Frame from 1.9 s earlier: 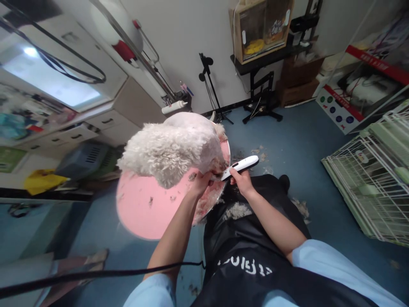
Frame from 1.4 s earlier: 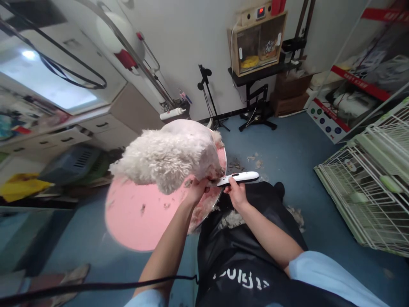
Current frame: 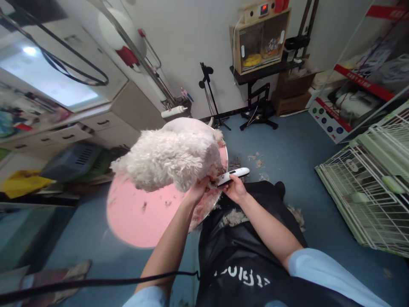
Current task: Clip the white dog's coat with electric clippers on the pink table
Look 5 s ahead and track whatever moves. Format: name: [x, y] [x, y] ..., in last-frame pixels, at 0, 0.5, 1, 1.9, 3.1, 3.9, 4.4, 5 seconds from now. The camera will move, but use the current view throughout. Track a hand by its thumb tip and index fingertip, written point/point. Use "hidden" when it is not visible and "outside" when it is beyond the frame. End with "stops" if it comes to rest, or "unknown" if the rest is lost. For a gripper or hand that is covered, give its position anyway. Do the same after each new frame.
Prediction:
white and black electric clippers: [233, 175] [245, 167] [233, 168] [225, 168] [227, 166] [231, 168] stops
right hand: [225, 175]/[225, 177] [238, 170]/[238, 167] [229, 178]/[228, 168] [223, 179]/[223, 175] [221, 178]/[220, 174] [228, 176]/[226, 169] [228, 174]/[226, 169] [230, 174]/[228, 165]

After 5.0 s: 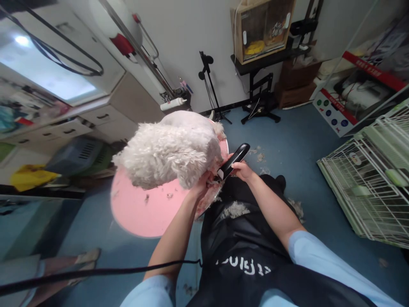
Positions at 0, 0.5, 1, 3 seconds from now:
white and black electric clippers: [233, 160] [232, 158] [246, 176] [245, 175]
left hand: [212, 171]/[206, 180] [211, 172]/[210, 179] [217, 170]/[216, 174] unknown
right hand: [231, 167]/[228, 159] [225, 166]/[226, 164] [238, 181]/[241, 174] [240, 168]/[239, 176]

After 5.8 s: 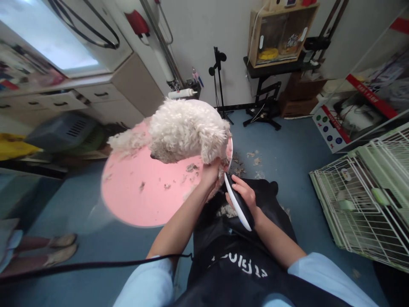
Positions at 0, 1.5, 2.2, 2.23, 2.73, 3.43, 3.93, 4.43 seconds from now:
white and black electric clippers: [239, 203] [257, 189] [259, 188] [259, 187] [262, 195] [264, 197] [267, 185] [264, 203]
white dog: [190, 130] [208, 132] [212, 130] [212, 129] [216, 131] stops
left hand: [220, 158]/[220, 162] [227, 161]/[224, 161] [227, 161]/[227, 167] [228, 160]/[228, 167] [232, 158]/[231, 166] [234, 161]/[235, 166] unknown
right hand: [227, 194]/[232, 187] [245, 186]/[249, 180] [247, 185]/[249, 179] [249, 185]/[250, 179] [252, 192]/[253, 184] [247, 194]/[258, 184] [252, 188]/[258, 176] [249, 203]/[257, 190]

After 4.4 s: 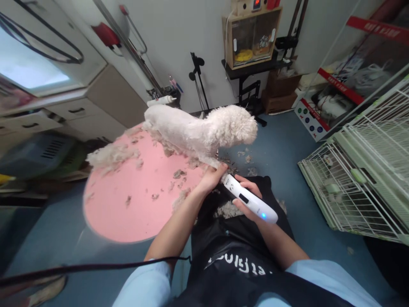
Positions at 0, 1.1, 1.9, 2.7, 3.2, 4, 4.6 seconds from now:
white and black electric clippers: [249, 199] [254, 203] [251, 207] [250, 198] [256, 182] [260, 180] [260, 175]
left hand: [228, 165]/[226, 170] [232, 166]/[229, 170] [233, 163]/[229, 171] [232, 164]/[231, 171] [235, 167]/[236, 164] [234, 161]/[235, 159] [233, 163]/[236, 162]
right hand: [235, 202]/[241, 188] [237, 202]/[245, 189] [234, 202]/[243, 192] [235, 199]/[240, 187] [245, 180]/[250, 176] [252, 178]/[253, 174] [256, 171]/[256, 168]

